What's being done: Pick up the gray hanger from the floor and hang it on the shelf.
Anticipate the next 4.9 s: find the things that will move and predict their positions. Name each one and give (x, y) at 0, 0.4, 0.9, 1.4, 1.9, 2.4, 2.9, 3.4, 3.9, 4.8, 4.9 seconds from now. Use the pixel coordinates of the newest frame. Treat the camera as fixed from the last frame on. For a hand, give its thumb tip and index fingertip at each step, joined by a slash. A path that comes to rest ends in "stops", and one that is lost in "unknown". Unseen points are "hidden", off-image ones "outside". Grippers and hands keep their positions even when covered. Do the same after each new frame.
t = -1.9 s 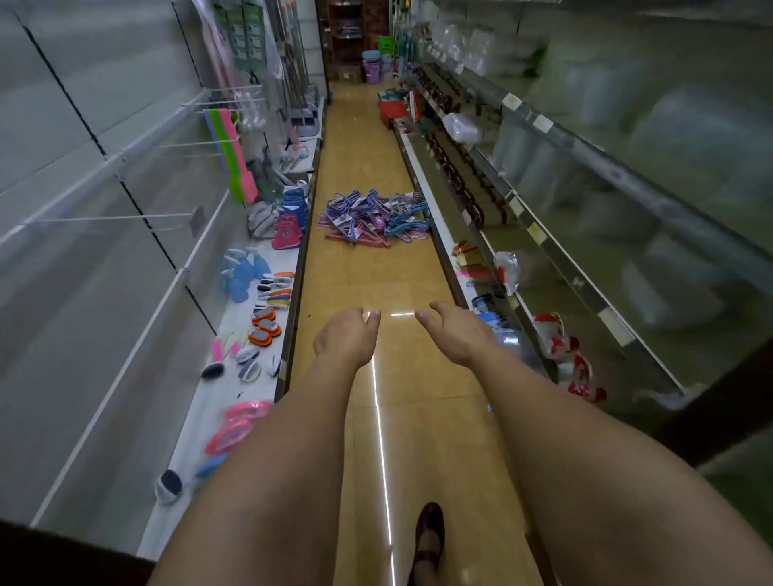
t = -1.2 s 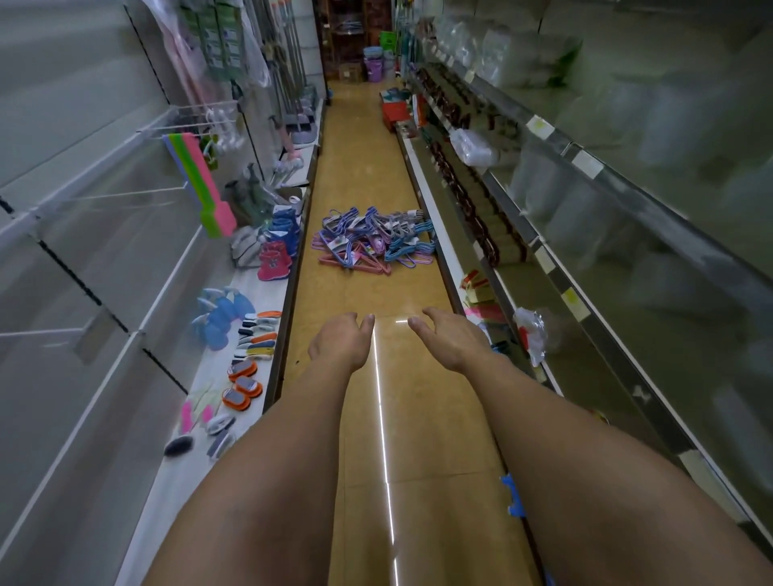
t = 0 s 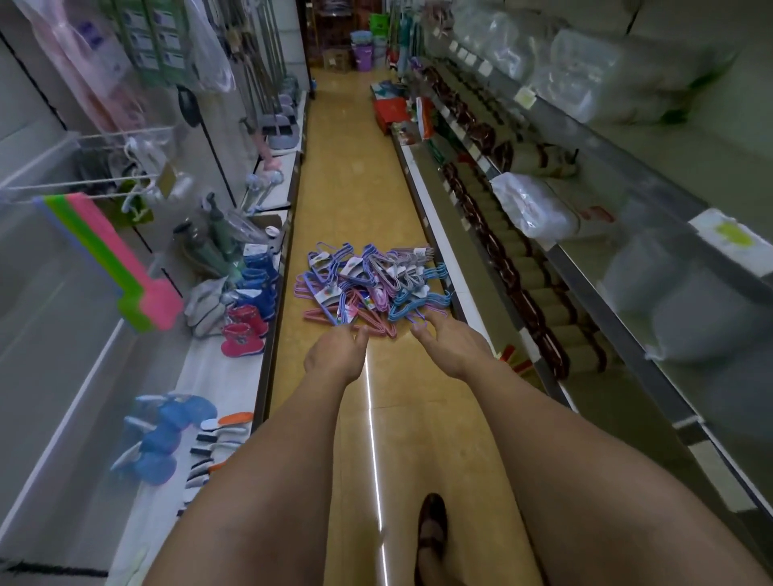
gray hanger bundle without label: (386, 286) (386, 286) (386, 286) (386, 286) (386, 286) (386, 286) (386, 286) (390, 280) (396, 267) (341, 212) (329, 208)
left hand: (364, 322)/(350, 325) (375, 234)/(363, 243) (359, 192)/(351, 203) (350, 174)/(343, 184) (368, 197)/(365, 209) (376, 261)/(374, 261) (392, 285)/(393, 280) (389, 277)/(388, 277) (384, 255)/(376, 251) (314, 167)/(316, 167) (303, 162)/(307, 160)
right hand: (413, 322)/(424, 316) (414, 227)/(424, 229) (391, 187)/(400, 189) (376, 167)/(385, 171) (389, 190)/(395, 194) (395, 259)/(399, 259) (397, 281)/(400, 283) (390, 273)/(397, 280) (400, 245)/(405, 252) (354, 168)/(350, 157) (345, 159)/(340, 151)

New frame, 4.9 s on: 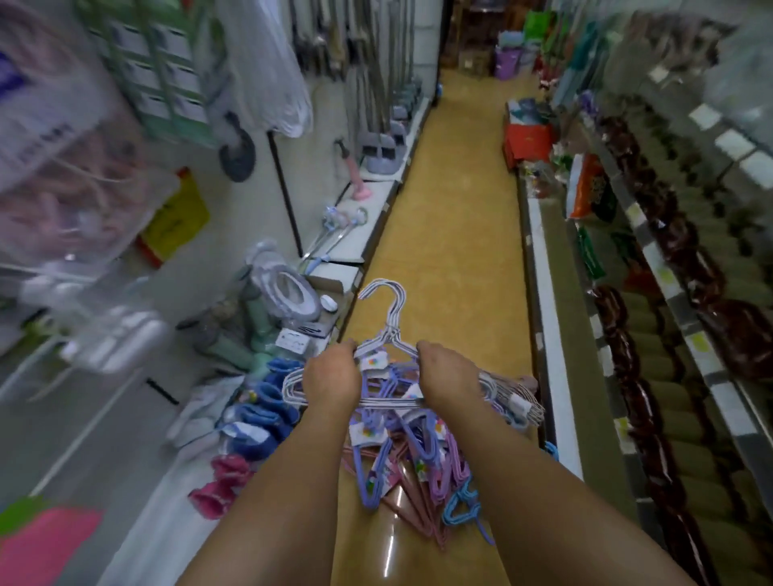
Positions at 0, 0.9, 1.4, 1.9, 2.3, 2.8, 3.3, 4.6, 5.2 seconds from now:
gray hanger bundle without label: (390, 369) outside hidden hidden hidden hidden hidden hidden hidden
left hand: (343, 359)/(355, 343) outside unknown
right hand: (429, 373)/(423, 348) outside unknown

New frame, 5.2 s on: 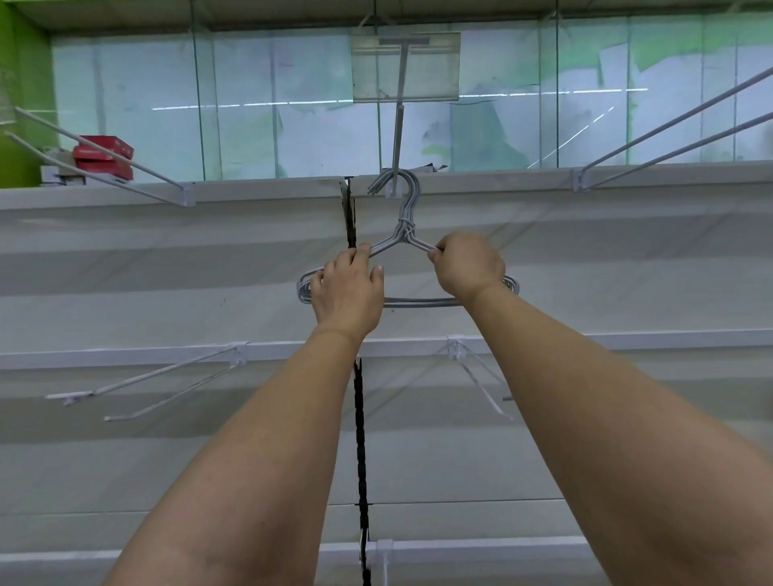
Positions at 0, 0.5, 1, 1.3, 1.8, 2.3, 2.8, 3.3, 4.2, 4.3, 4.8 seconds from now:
gray hanger bundle without label: (406, 263) (408, 266) (392, 278) (392, 278) (392, 278) hidden hidden hidden hidden hidden hidden
left hand: (373, 262)/(362, 241) (378, 279)/(362, 248) (358, 366)/(341, 341) (337, 488)/(329, 458) outside unknown
right hand: (436, 244)/(442, 258) (441, 255)/(453, 253) (398, 327)/(413, 325) (403, 488)/(427, 477) outside unknown

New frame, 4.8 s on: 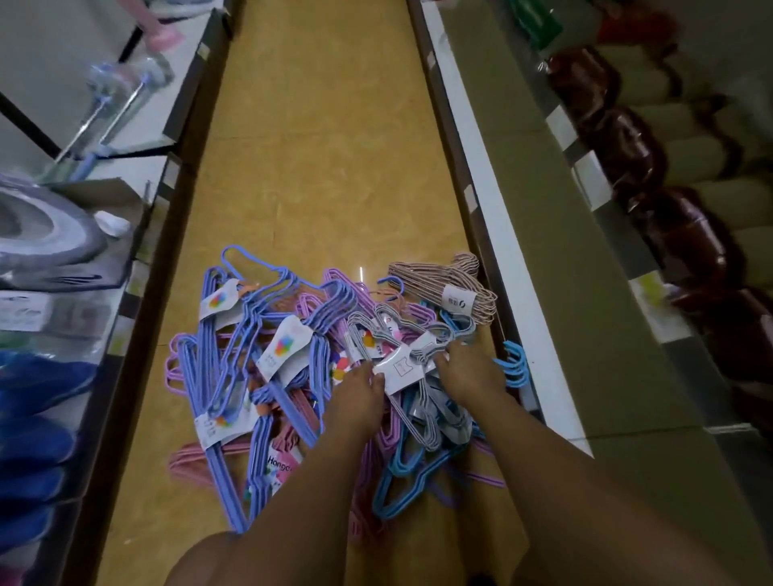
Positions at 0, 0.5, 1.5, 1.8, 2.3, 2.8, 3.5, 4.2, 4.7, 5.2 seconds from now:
gray hanger bundle with white label: (401, 367) (403, 367) (405, 318) (362, 212) hidden hidden hidden hidden hidden hidden
left hand: (380, 369)/(369, 357) (388, 376)/(382, 368) (365, 326)/(348, 279) (276, 214)/(268, 135) unknown
right hand: (440, 347)/(447, 355) (418, 370)/(430, 370) (434, 311)/(433, 301) (405, 174)/(391, 162) unknown

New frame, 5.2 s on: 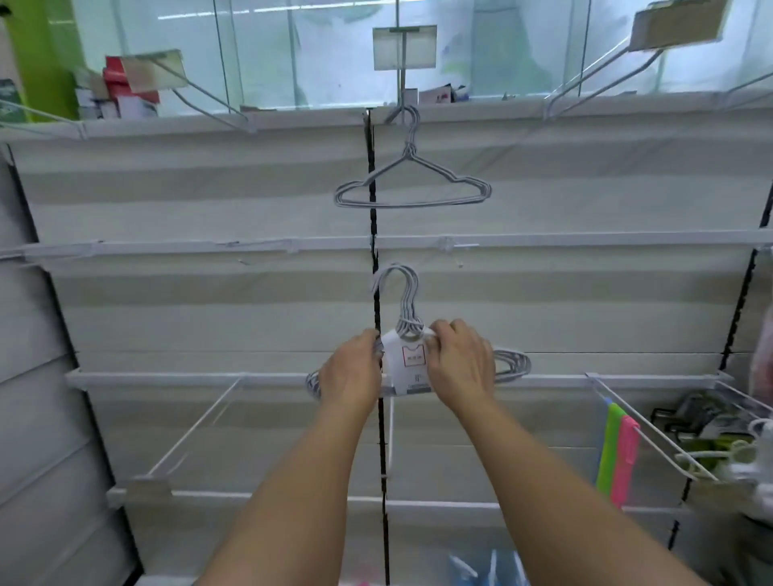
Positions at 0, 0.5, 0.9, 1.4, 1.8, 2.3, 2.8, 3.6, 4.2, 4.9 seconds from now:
gray hanger bundle with white label: (411, 361) (413, 259) (428, 191) (430, 178) (416, 160) (403, 177) (407, 183) stops
left hand: (373, 343)/(376, 336) (368, 242)/(373, 225) (382, 186)/(384, 156) (398, 170)/(398, 142) (408, 154)/(386, 128) (396, 168)/(374, 146) (396, 183)/(378, 165) (395, 180)/(380, 156) (396, 180)/(379, 157) (391, 204)/(372, 185)
right hand: (431, 330)/(432, 330) (437, 222)/(440, 230) (450, 149)/(449, 161) (455, 146)/(450, 156) (438, 132)/(435, 141) (421, 150)/(417, 159) (428, 162)/(432, 158) (426, 175)/(439, 170) (422, 185)/(439, 164) (407, 209)/(426, 184)

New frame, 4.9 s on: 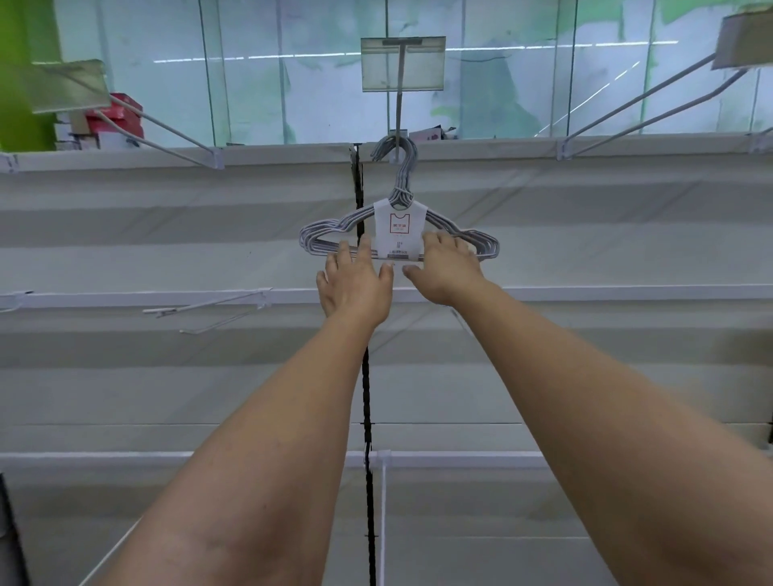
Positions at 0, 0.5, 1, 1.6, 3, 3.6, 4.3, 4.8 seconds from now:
left hand: (384, 257)/(359, 232) (376, 368)/(353, 341) outside/(425, 544) outside unknown
right hand: (404, 263)/(427, 231) (389, 369)/(409, 341) outside outside unknown

